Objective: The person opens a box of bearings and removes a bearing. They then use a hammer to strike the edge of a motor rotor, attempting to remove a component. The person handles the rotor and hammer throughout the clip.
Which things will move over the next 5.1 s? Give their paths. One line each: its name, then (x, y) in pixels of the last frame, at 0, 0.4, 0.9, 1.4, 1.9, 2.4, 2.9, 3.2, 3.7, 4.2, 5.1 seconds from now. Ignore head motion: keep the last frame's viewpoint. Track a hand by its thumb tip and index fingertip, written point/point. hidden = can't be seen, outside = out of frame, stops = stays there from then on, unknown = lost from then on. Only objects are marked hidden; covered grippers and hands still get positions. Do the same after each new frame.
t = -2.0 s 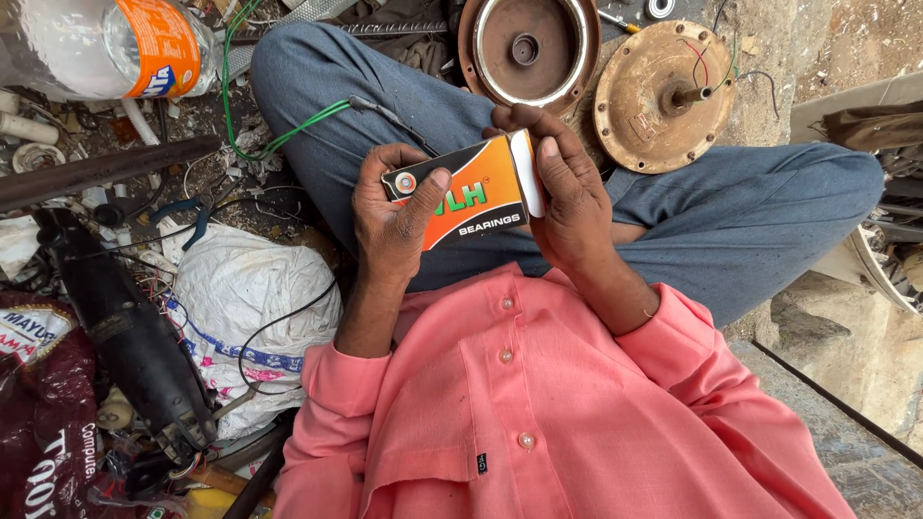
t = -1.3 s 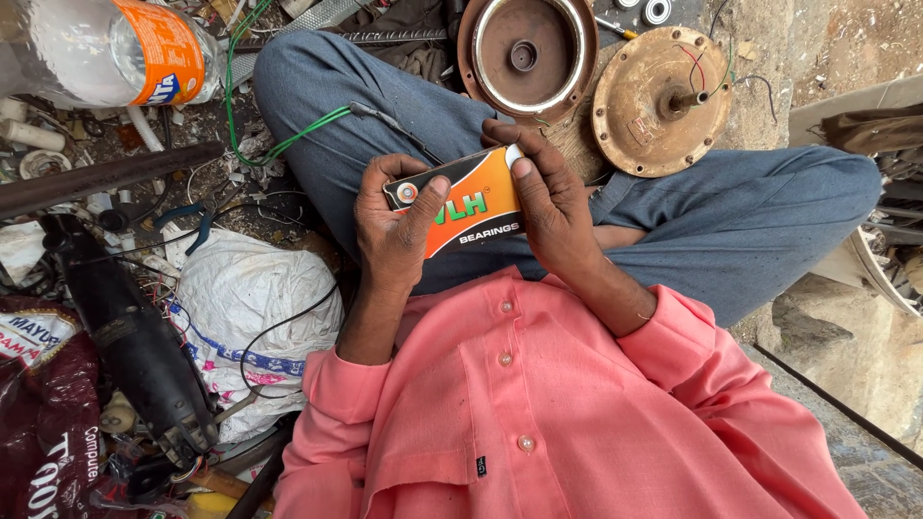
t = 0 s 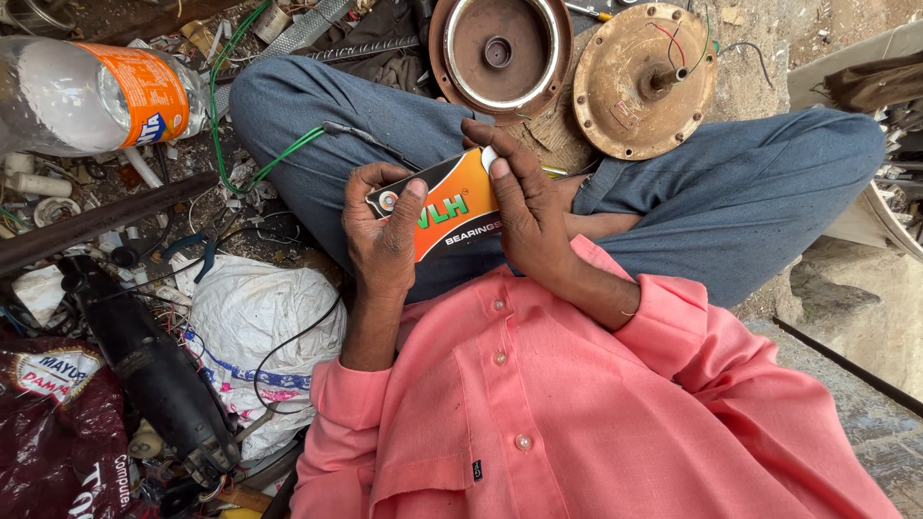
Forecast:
orange VLH bearings box: (441, 206) (444, 207) (453, 209) (418, 225) (372, 230) (362, 230) (379, 225) (377, 224) (393, 222) (390, 220) (383, 225)
left hand: (418, 190)/(401, 178) (414, 188)/(404, 181) (414, 190)/(405, 184) (373, 222)/(360, 213) (322, 236)/(280, 213) (302, 242)/(278, 210) (432, 250)/(348, 185) (427, 250)/(345, 185) (432, 252)/(362, 181) stops
right hand: (498, 164)/(476, 129) (497, 163)/(470, 140) (512, 166)/(481, 137) (462, 188)/(452, 152) (415, 195)/(418, 183) (411, 204)/(409, 192) (409, 199)/(398, 160) (410, 202)/(399, 166) (409, 190)/(399, 159) (410, 174)/(397, 160) (403, 185)/(403, 172)

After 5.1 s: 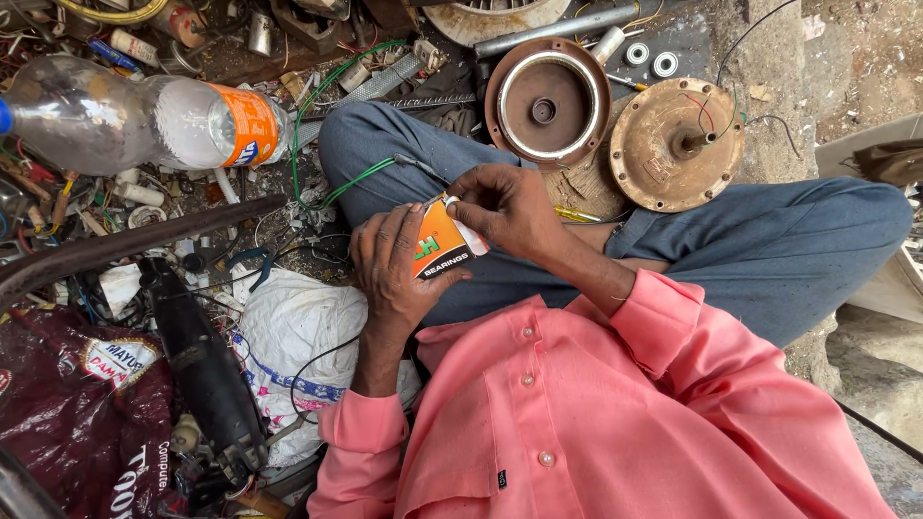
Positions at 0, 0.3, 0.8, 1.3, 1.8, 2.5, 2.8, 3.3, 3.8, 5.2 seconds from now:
orange VLH bearings box: (434, 242) (437, 242) (438, 245) (431, 240) (437, 239) (447, 237) (450, 237) (446, 243) (468, 267) (472, 294)
left hand: (472, 278)/(418, 206) (472, 279)/(421, 209) (474, 281)/(421, 211) (475, 266)/(415, 206) (484, 265)/(417, 217) (474, 256)/(428, 206) (476, 256)/(431, 207) (478, 259)/(442, 208) (448, 244)/(439, 211) (454, 329)/(444, 288)
right hand: (456, 208)/(456, 197) (454, 210)/(454, 200) (454, 206)/(454, 196) (444, 214)/(450, 193) (461, 216)/(467, 208) (471, 207)/(477, 206) (470, 215)/(474, 206) (468, 235)/(470, 212) (473, 235)/(470, 219) (465, 302)/(469, 253)

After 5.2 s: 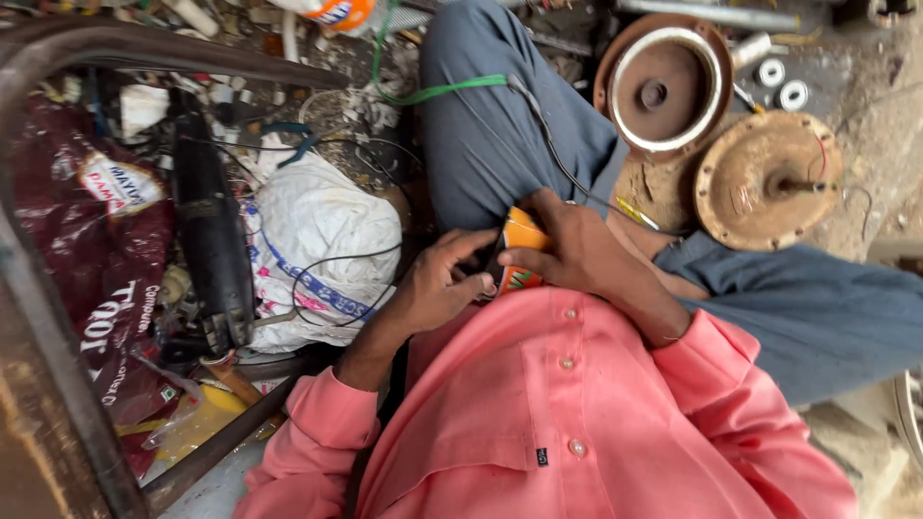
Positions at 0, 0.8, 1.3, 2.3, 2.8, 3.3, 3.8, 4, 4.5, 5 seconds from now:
orange VLH bearings box: (519, 254) (552, 185) (573, 220) (472, 198) stops
left hand: (487, 280)/(492, 238) (504, 204)/(482, 169) (583, 254)/(559, 197) (474, 240)/(464, 198) (465, 228)/(439, 186) (438, 214)/(431, 204) (448, 218)/(438, 206) (449, 215)/(439, 205) (454, 216)/(445, 190) (479, 227)/(455, 172)
right hand: (512, 259)/(532, 212) (599, 172)/(572, 156) (644, 172)/(591, 184) (502, 225)/(504, 193) (496, 215)/(506, 195) (504, 216)/(509, 204) (505, 229)/(506, 216) (506, 226)/(506, 215) (495, 217)/(499, 195) (497, 188)/(502, 186)

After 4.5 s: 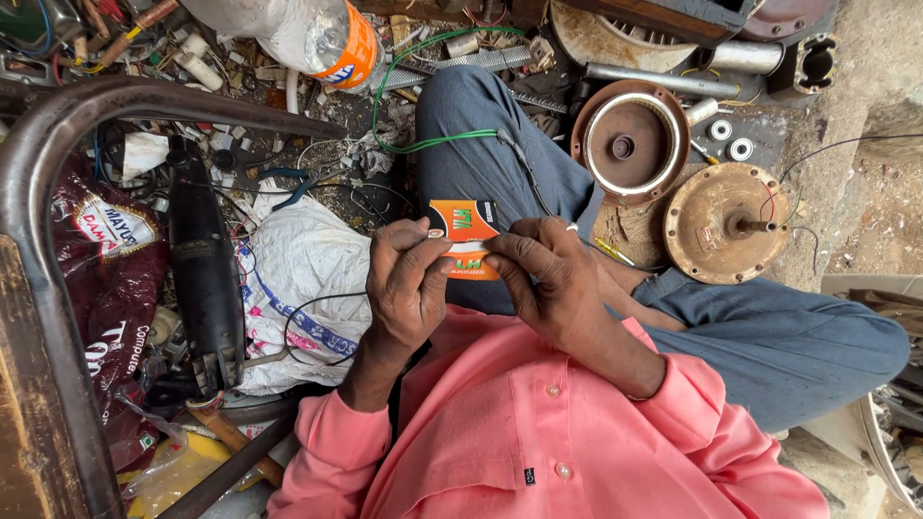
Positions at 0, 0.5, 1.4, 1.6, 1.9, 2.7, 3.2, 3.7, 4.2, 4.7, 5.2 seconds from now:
orange VLH bearings box: (464, 239) (465, 239) outside hidden hidden hidden hidden hidden hidden hidden hidden
tan round motor cover with shaft and rotor: (727, 223) (727, 223) (727, 223) (727, 223) (727, 223) (766, 240) (784, 240) (800, 249) (783, 253) (786, 259) (793, 265)
left hand: (453, 259)/(445, 236) (476, 268)/(454, 220) outside unknown
right hand: (490, 260)/(493, 240) (492, 234)/(496, 232) outside outside (856, 348)/outside (781, 241)/(854, 235) (806, 237)/(864, 231) outside/(908, 235) (876, 263)/(840, 235) (864, 258)/(838, 230) (873, 261)/(839, 227)

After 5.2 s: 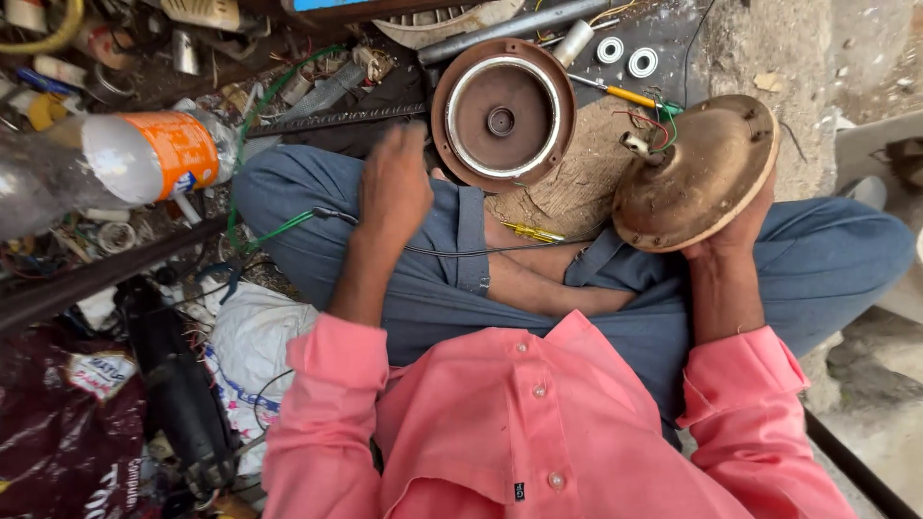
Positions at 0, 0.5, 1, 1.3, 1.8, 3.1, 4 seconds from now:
claw hammer with ribbed metal handle: (350, 117) (382, 94) (310, 110) (533, 182) (544, 168) (534, 192) (521, 167)
left hand: (421, 146)/(416, 125) (385, 113)/(379, 85) (340, 136)/(314, 102) (553, 180)/(549, 107) (577, 154)/(572, 99) (570, 160)/(574, 111) (561, 147)/(560, 118)
right hand: (773, 143)/(728, 115) (779, 159)/(730, 127) (796, 155)/(737, 121) (794, 156)/(730, 119) (793, 160)/(730, 125) (789, 165)/(740, 130) (778, 180)/(729, 143)

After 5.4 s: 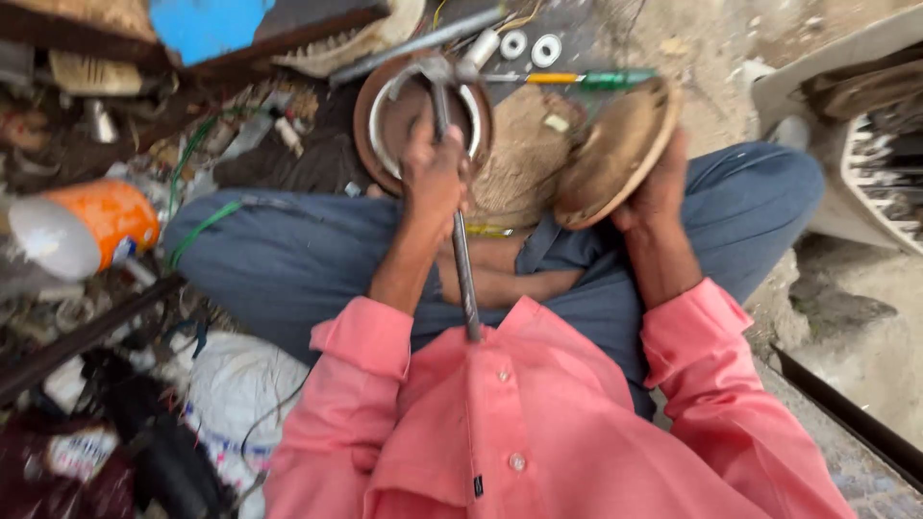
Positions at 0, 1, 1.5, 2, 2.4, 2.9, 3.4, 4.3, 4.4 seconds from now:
claw hammer with ribbed metal handle: (453, 180) (455, 184) (454, 203) (444, 217) (448, 187) (442, 193) (451, 198) (456, 208) (443, 183)
left hand: (473, 144)/(464, 106) (477, 158)/(469, 115) (478, 169)/(471, 127) (470, 183)/(457, 134) (449, 139)/(437, 98) (440, 131)/(435, 116) (456, 151)/(454, 127) (467, 157)/(463, 124) (458, 153)/(450, 121)
right hand: (684, 135)/(639, 113) (679, 128)/(627, 110) (677, 124)/(625, 109) (686, 110)/(625, 109) (679, 114)/(628, 104) (679, 119)/(624, 117) stops

